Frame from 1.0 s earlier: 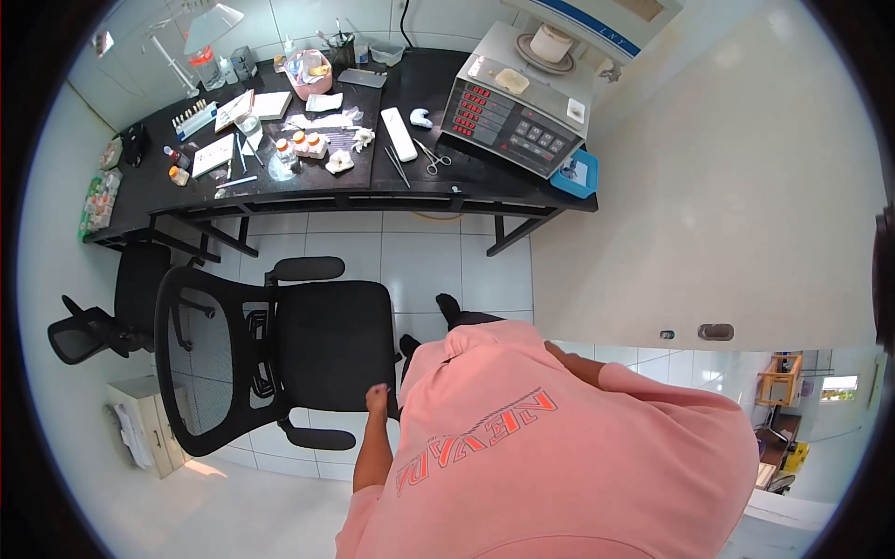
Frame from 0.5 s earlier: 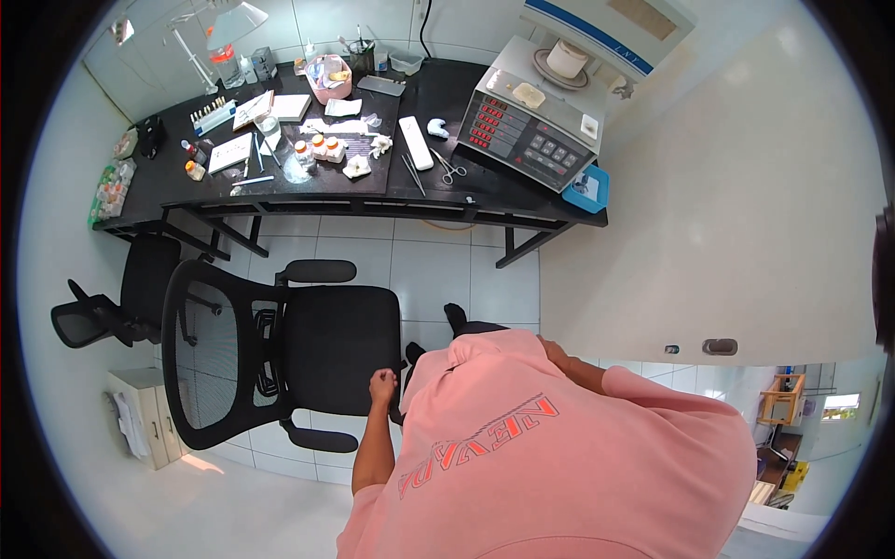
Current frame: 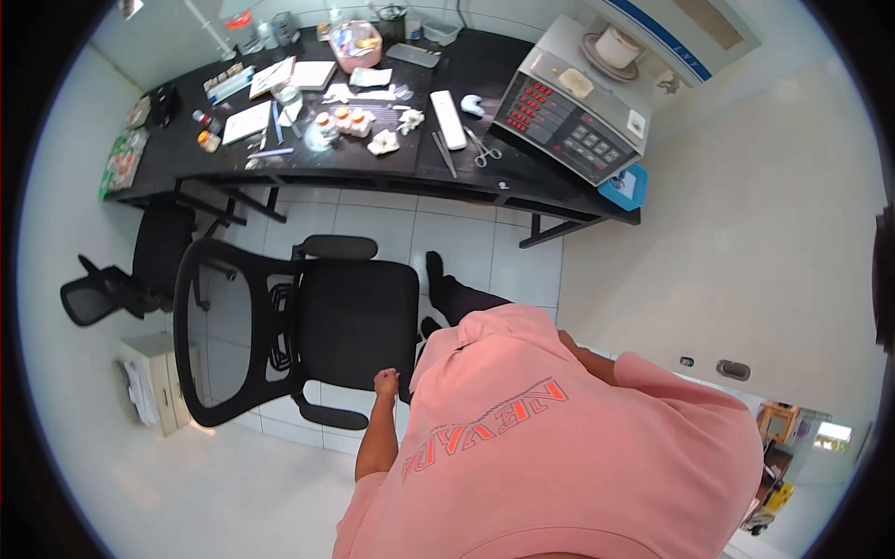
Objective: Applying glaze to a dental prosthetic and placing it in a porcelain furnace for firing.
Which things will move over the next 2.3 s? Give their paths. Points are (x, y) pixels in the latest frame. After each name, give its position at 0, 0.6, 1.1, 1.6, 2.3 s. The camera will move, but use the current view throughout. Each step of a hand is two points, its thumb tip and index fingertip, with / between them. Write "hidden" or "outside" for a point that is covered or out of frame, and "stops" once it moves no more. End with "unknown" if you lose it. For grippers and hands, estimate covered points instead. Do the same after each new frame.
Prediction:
black mesh office chair with armrests: (305, 330) (295, 329) (298, 338) (303, 347) (293, 348)
left hand: (394, 370)/(396, 369) (361, 263)/(342, 266) (362, 279)/(343, 270) (381, 290)/(379, 299) (355, 273)/(354, 280)
right hand: (539, 341)/(540, 338) (532, 276)/(532, 276) (572, 298)/(572, 298) (523, 241)/(514, 256) (435, 178)/(438, 186)

